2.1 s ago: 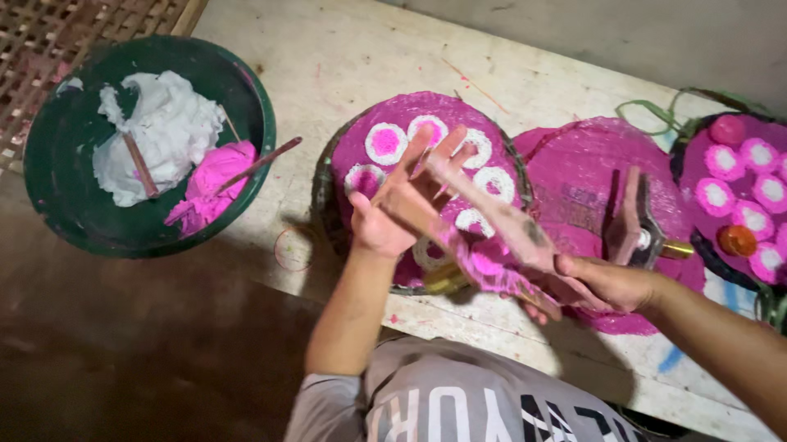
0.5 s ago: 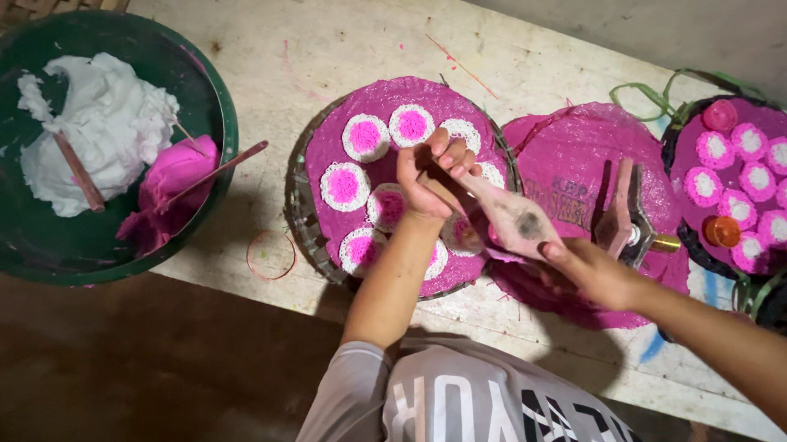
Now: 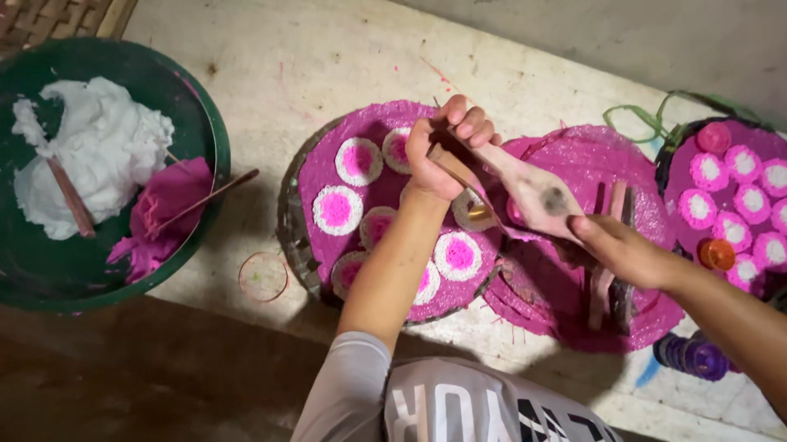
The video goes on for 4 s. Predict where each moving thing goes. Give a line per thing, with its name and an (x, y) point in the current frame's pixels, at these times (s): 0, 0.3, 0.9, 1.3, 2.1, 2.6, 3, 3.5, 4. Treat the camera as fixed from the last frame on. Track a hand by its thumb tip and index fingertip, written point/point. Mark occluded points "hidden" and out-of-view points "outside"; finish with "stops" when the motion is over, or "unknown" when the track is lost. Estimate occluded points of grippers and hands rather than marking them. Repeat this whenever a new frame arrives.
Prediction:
wooden press with pink dough and brass nozzle: (536, 203) (515, 189) (498, 139) (490, 129) (529, 110) stops
pink liner with pink and white crackers: (396, 209) (396, 209) (396, 209) (396, 209) (396, 209) (396, 209) (467, 229) (438, 226) (418, 215)
left hand: (431, 119)/(450, 124) (423, 102)/(441, 112) (402, 40)/(415, 48) (397, 44)/(408, 53) (284, 242)/(278, 224) (365, 253)/(367, 228) (581, 324)/(591, 297) (517, 319)/(518, 304) (527, 287)/(510, 262)
right hand: (578, 221)/(574, 241) (544, 202)/(552, 238) (526, 147)/(529, 174) (516, 135)/(527, 173) (534, 151)/(579, 143) outside outside unknown

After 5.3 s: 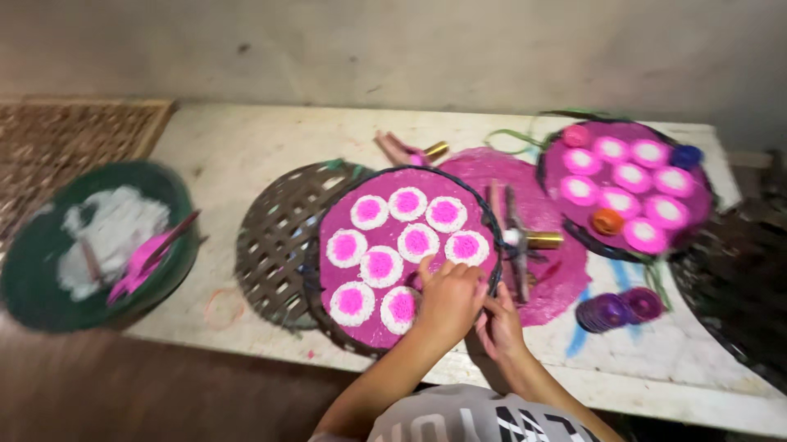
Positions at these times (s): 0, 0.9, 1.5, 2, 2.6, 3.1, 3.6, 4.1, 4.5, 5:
pink liner with pink and white crackers: (406, 252) (606, 167) (621, 179) (627, 177) stops
round woven tray with dark rim: (403, 260) (612, 168) (624, 180) stops
small brown plastic cup: hidden hidden hidden hidden (589, 311) (592, 223) (600, 224) stops
small dark purple plastic cup: hidden hidden hidden hidden (597, 309) (598, 218) (566, 125) (566, 131) stops
small bright purple plastic cup: (605, 312) (605, 312) (605, 312) (605, 312) (608, 302) (605, 211) (571, 119) (690, 134) (697, 129) (697, 129)
left hand: (485, 288)/(481, 273) (537, 116)/(554, 120) (561, 120)/(569, 127) (555, 149)/(548, 143) (490, 185)/(493, 167) (462, 207)/(460, 194) (433, 217)/(430, 201) (463, 258)/(460, 250) (450, 270)/(443, 257) (250, 290)/(216, 282)
right hand: (481, 295)/(484, 273) (677, 224)/(698, 205) (701, 213)/(705, 207) (664, 256)/(682, 230) (612, 296)/(611, 267) (606, 212)/(612, 175) (571, 121)/(595, 92) (666, 115)/(722, 104) (557, 149)/(568, 127) (399, 192)/(413, 154)

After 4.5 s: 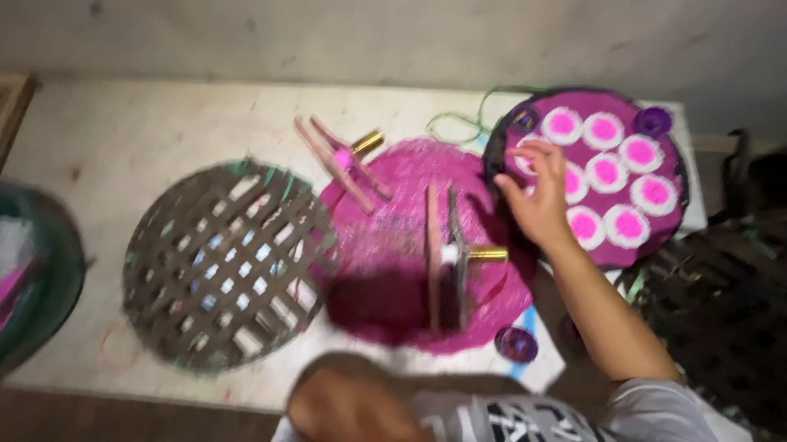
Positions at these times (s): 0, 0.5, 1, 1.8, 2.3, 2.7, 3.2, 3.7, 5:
wooden press with white dough and brass nozzle: (448, 255) (448, 255) (448, 255) (448, 255) (448, 255) (366, 277) (431, 284) (384, 261) (177, 289)
round woven tray with green ties: (229, 264) (229, 264) (229, 264) (229, 264) (229, 264) (202, 277) (185, 280) (170, 272) (170, 272)
plain round pink liner: (424, 246) (424, 246) (406, 251) (237, 246) (196, 271) (178, 265) stops
thin red ring: hidden hidden hidden (70, 375) (70, 375) (70, 375) (70, 375) (28, 358) hidden
left hand: (379, 329)/(371, 309) (128, 368)/(74, 369) (99, 356)/(74, 339) (111, 312)/(135, 286) (96, 305)/(67, 279) (103, 301)/(120, 289) (111, 317)/(103, 300) (42, 386)/(38, 383) outside
right hand: (500, 183)/(513, 158) (321, 217)/(335, 172) (353, 281)/(359, 279) (277, 208)/(273, 209) (285, 251)/(296, 226) (294, 329)/(315, 316) (326, 360)/(323, 331) (251, 361)/(258, 327) (74, 309)/(146, 317)

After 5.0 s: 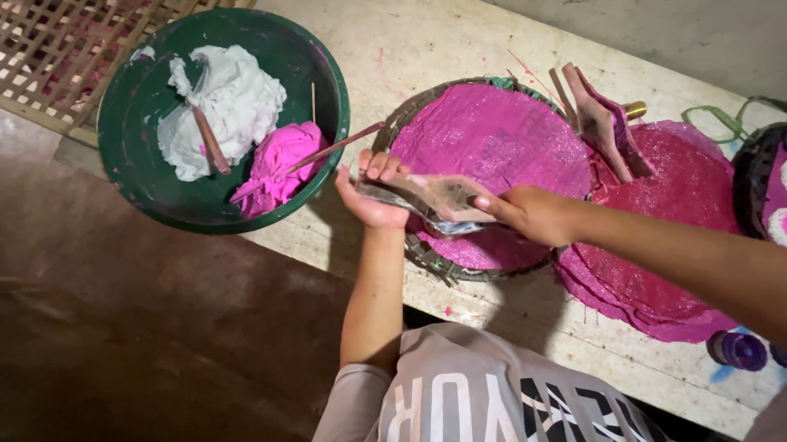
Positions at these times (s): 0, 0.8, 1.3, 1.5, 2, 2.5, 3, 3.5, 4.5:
wooden press with white dough and brass nozzle: (449, 204) (452, 205) (577, 196) (629, 204) (546, 242) (502, 365) (328, 285) (148, 202) (94, 136)
thin red ring: hidden (443, 226) (448, 222) (451, 225) (436, 161) stops
flat wooden spatula: (210, 140) (210, 140) (210, 140) (210, 140) (210, 140) (210, 140) (210, 140) (205, 143) (194, 148)
left hand: (338, 166)/(362, 169) (353, 159)/(376, 167) (464, 258)/(428, 189) (465, 247)/(433, 192) (509, 263)/(518, 233) (461, 364)/(470, 355) (373, 320)/(388, 301) (170, 232)/(200, 204) (115, 143)/(93, 125)
right hand: (481, 202)/(508, 229) (487, 203)/(498, 224) (632, 222)/(603, 253) (685, 252)/(616, 262) (582, 304)/(585, 274) outside/(603, 396) (644, 357)/(652, 330) (230, 85)/(201, 30) (206, 164)/(198, 146)

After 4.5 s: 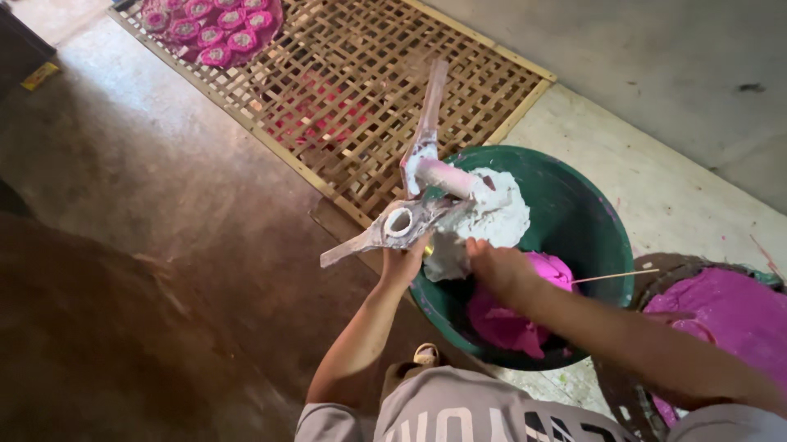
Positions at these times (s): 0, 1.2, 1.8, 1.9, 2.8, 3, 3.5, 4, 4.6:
wooden press with white dough and brass nozzle: (403, 215) (435, 234) (442, 235) (434, 228) (431, 210) (412, 200) (401, 162) (397, 144) (618, 311)
flat wooden spatula: (467, 246) (473, 252) (459, 247) (475, 243) (457, 212) (477, 223) (447, 227) (455, 222) (413, 241)
left hand: (428, 230)/(416, 210) (449, 252)/(452, 229) (462, 254)/(459, 216) (443, 239)/(435, 202) (444, 210)/(441, 179) (418, 200)/(409, 174) (417, 173)/(398, 134) (411, 151)/(399, 131) (577, 346)/(599, 306)
right hand: (480, 266)/(475, 247) (515, 277)/(501, 253) (489, 264)/(488, 247) (529, 267)/(513, 242) (485, 232)/(481, 209) (518, 235)/(502, 211) (494, 258)/(473, 221) (481, 245)/(470, 223) outside

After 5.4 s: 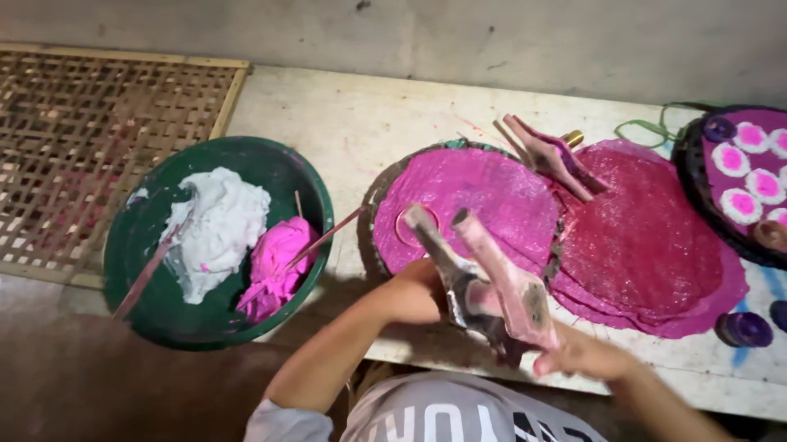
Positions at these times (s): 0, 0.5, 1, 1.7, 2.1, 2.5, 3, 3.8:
wooden press with white dough and brass nozzle: (498, 301) (612, 279) (569, 262) (515, 274) (501, 263) (470, 253) (475, 238) (502, 245)
thin red ring: (417, 226) (417, 226) (417, 226) (417, 226) (417, 226) (417, 226) (417, 226) (454, 277)
left hand: (457, 317)/(476, 281) (384, 246)/(382, 234) (425, 281)/(417, 255) (436, 227)/(459, 213) (414, 211)/(429, 193) (383, 206)/(396, 202) (393, 184)/(410, 188) (434, 200)/(470, 208)
right hand: (534, 370)/(498, 315) (590, 351)/(570, 309) (587, 328)/(547, 293) (571, 307)/(530, 335) (554, 274)/(541, 316) (501, 260)/(524, 306) (499, 250)/(505, 257) (534, 258)/(541, 289)

